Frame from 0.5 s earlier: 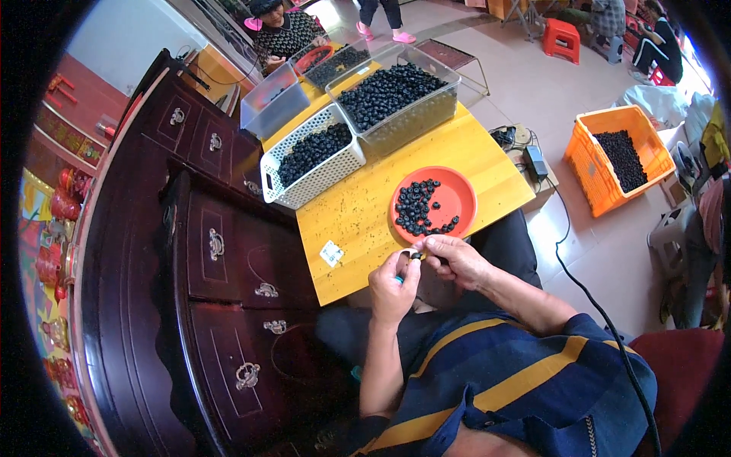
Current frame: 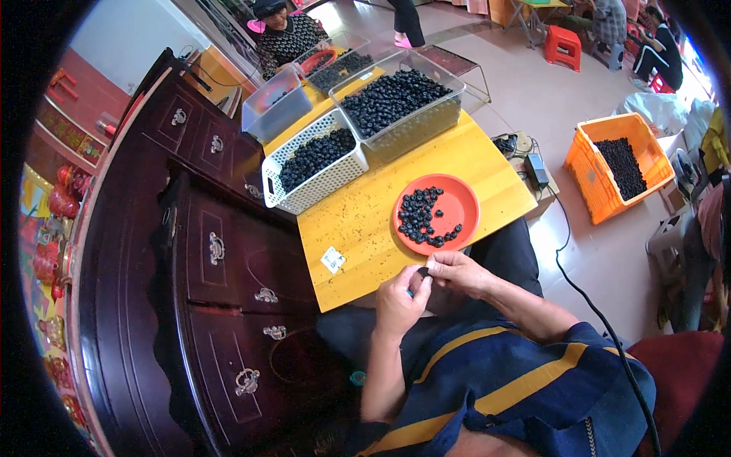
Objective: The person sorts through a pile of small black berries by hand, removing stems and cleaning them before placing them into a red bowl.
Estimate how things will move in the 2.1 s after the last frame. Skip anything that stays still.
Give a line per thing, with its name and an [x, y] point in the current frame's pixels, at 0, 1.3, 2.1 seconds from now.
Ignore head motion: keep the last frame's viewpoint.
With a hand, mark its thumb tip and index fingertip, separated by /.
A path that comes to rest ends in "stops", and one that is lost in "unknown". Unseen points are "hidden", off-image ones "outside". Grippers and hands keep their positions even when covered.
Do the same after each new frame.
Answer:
small black berry: [424, 271] [424, 252] [424, 264]
small teal-handled knife: [410, 292] [396, 279] hidden
left hand: [427, 278]/[421, 270] [413, 263]/[402, 255] [436, 268]/[416, 262]
right hand: [428, 262]/[430, 275] [429, 241]/[427, 255] [425, 252]/[430, 262]

